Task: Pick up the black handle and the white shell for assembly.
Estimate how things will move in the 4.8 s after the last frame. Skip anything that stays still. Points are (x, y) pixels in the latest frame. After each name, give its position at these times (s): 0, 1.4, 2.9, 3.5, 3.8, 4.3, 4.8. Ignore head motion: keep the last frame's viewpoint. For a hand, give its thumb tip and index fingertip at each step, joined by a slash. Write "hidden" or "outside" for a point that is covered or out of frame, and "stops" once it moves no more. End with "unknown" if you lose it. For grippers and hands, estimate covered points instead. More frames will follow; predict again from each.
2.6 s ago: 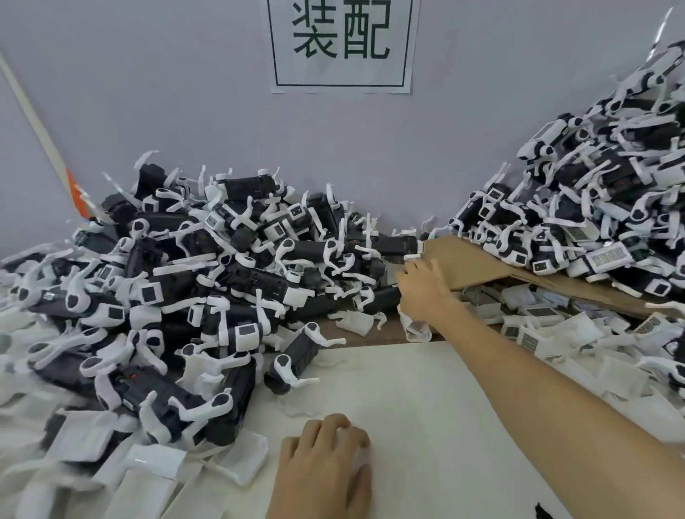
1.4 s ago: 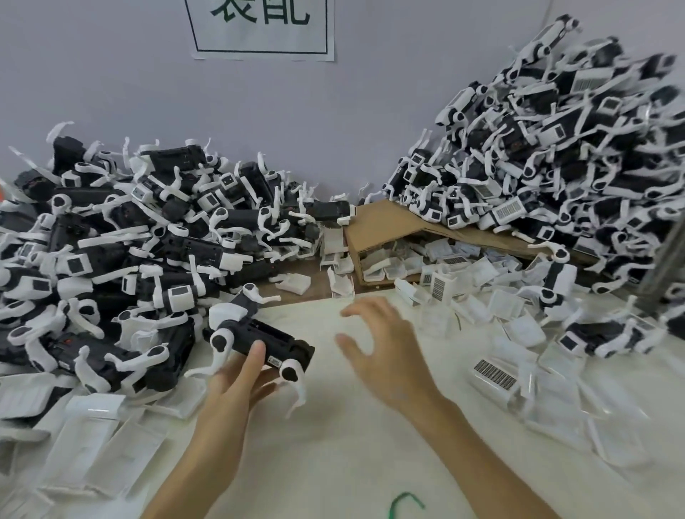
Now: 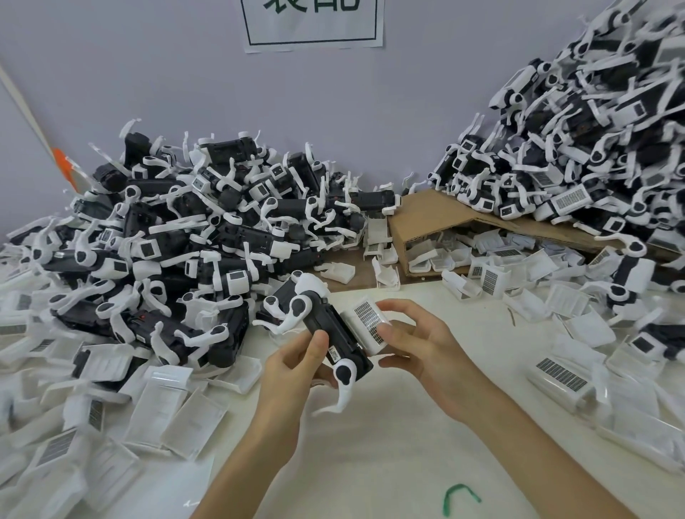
white shell with grille label: (366, 324) (360, 332) (349, 331) (349, 333) (346, 335) (344, 338) (346, 332)
left hand: (323, 332)/(346, 340) (339, 335)/(355, 354) (330, 331)/(348, 346) (333, 336)/(350, 345) (333, 336)/(354, 349) (329, 338)/(353, 338) (329, 333)/(348, 338)
right hand: (378, 326)/(369, 308) (366, 325)/(353, 309) (360, 337)/(354, 334) (350, 348)/(355, 339) (359, 337)/(353, 337) stops

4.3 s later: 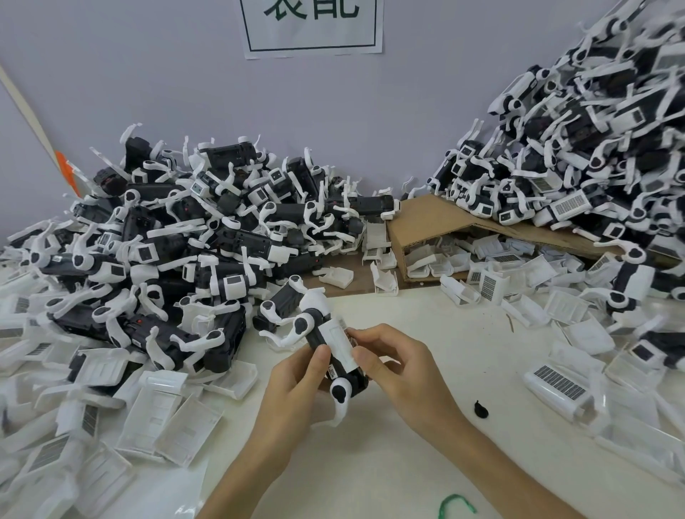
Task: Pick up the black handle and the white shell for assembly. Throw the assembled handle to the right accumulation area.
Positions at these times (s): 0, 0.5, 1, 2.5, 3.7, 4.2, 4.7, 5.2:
black handle with white arms: (329, 348) (328, 346) (327, 346) (343, 371) hidden hidden hidden hidden
white shell with grille label: (339, 345) (342, 338) (338, 340) (364, 364) (373, 352) (373, 355) (375, 351) (393, 338)
black handle with white arms: (283, 302) (283, 302) (283, 302) (283, 302) (283, 302) (283, 302) (285, 302) (342, 311)
left hand: (324, 344)/(349, 344) (324, 339)/(343, 344) (329, 342)/(344, 343) (348, 373)/(352, 372) outside (285, 298)/(273, 285) (281, 322)/(278, 299) (331, 324)/(344, 316)
right hand: (353, 348)/(346, 337) (352, 345)/(345, 340) (349, 359)/(340, 342) (334, 366)/(331, 348) (362, 345)/(352, 330) (360, 345)/(354, 334) (357, 345)/(355, 332) (382, 315)/(369, 325)

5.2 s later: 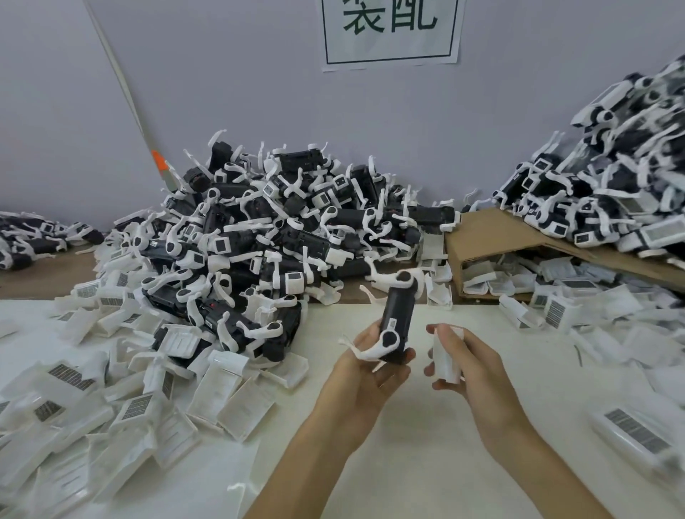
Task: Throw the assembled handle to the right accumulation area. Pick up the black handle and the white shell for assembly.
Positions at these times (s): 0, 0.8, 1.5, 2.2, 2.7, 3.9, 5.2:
white shell with grille label: (446, 353) (455, 346) (451, 341) (427, 340) (413, 344) (401, 369) (407, 368)
black handle with white arms: (396, 319) (439, 342) (426, 343) (419, 345) (413, 351) (402, 362) (409, 362)
left hand: (384, 330)/(397, 324) (432, 350)/(432, 337) (412, 337)/(425, 333) (415, 341)/(424, 336) (427, 342)/(428, 333) (404, 339)/(419, 338) (412, 333)/(425, 330)
right hand: (436, 329)/(421, 336) (431, 330)/(425, 335) (447, 326)/(451, 320) (434, 331)/(432, 335) (422, 339)/(430, 328) (401, 361)/(406, 332) (413, 344)/(402, 331)

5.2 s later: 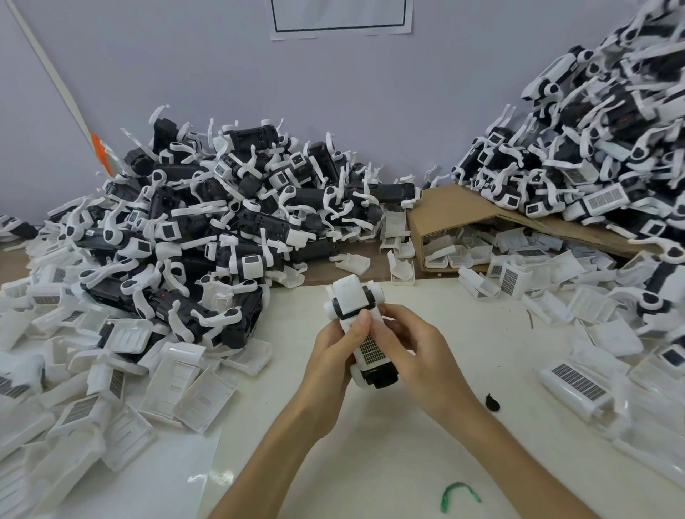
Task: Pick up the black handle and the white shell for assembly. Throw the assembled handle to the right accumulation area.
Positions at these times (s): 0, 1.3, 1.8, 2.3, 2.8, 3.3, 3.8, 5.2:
white shell with grille label: (367, 342) (370, 338) (367, 335) (378, 313) (383, 320) (389, 316) (385, 329) hidden
black handle with white arms: (362, 334) (378, 330) (376, 327) (378, 309) (383, 314) (389, 314) (388, 335) hidden
left hand: (370, 308)/(385, 304) (365, 349)/(369, 320) (371, 343)/(368, 314) (386, 324)/(389, 308) (395, 333)/(396, 316) (401, 340)/(396, 312) (348, 302)/(375, 304) (313, 298)/(347, 315)
right hand: (371, 318)/(361, 307) (378, 349)/(383, 316) (377, 341)/(386, 306) (392, 306)/(383, 302) (394, 309)/(376, 317) (400, 303)/(395, 321) (413, 315)/(409, 307) (403, 307)/(386, 302)

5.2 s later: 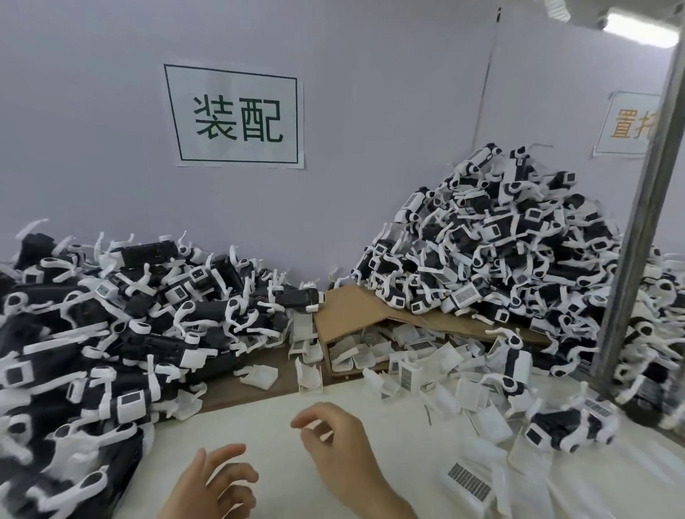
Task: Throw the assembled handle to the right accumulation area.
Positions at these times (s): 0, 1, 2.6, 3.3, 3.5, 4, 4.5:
black handle with white arms: hidden hidden hidden (235, 351) (255, 383) (251, 389) (251, 389)
left hand: (207, 435)/(246, 451) (223, 415)/(196, 374) (231, 322)/(215, 277) (244, 369)/(233, 318) (259, 396)/(257, 359) (249, 317)/(221, 282) (293, 354)/(252, 361)
right hand: (306, 431)/(287, 430) (295, 464)/(295, 430) unknown

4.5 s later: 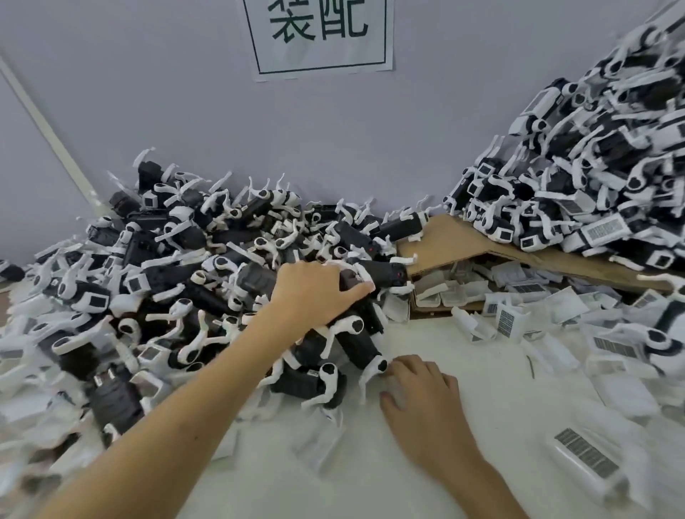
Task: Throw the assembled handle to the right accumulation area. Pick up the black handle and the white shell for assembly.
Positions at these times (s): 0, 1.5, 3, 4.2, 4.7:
black handle with white arms: (358, 345) (397, 344) (311, 322) (355, 343) (338, 340)
white shell with grille label: hidden hidden outside (377, 332) (348, 338)
left hand: (373, 285)/(331, 289) (300, 378)/(315, 329) (299, 338)/(323, 326) (362, 368)/(363, 340) (347, 353)/(355, 332)
right hand: (385, 383)/(375, 371) (378, 374)/(380, 354) (364, 440)/(366, 445) (395, 352)/(393, 315) (375, 361)/(364, 330)

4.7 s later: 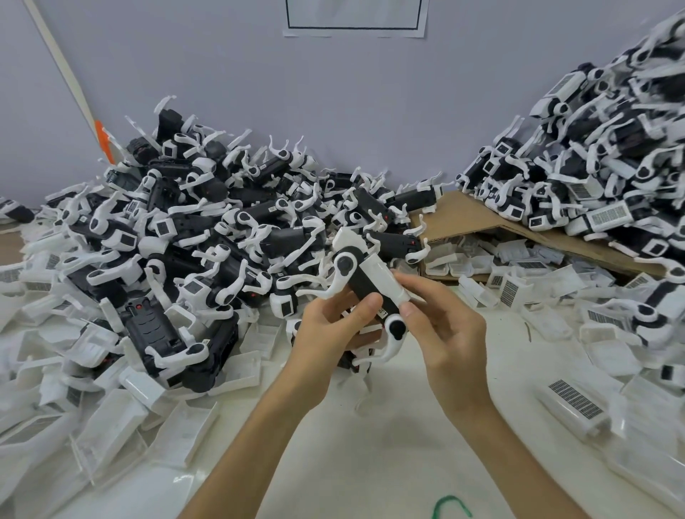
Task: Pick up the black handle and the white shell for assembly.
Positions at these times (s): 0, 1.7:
black handle with white arms: (367, 285) (401, 297)
white shell with grille label: (383, 278) (404, 306)
left hand: (379, 294)/(383, 279) (411, 325)/(411, 288)
right hand: (404, 302)/(396, 273) (397, 294)/(379, 288)

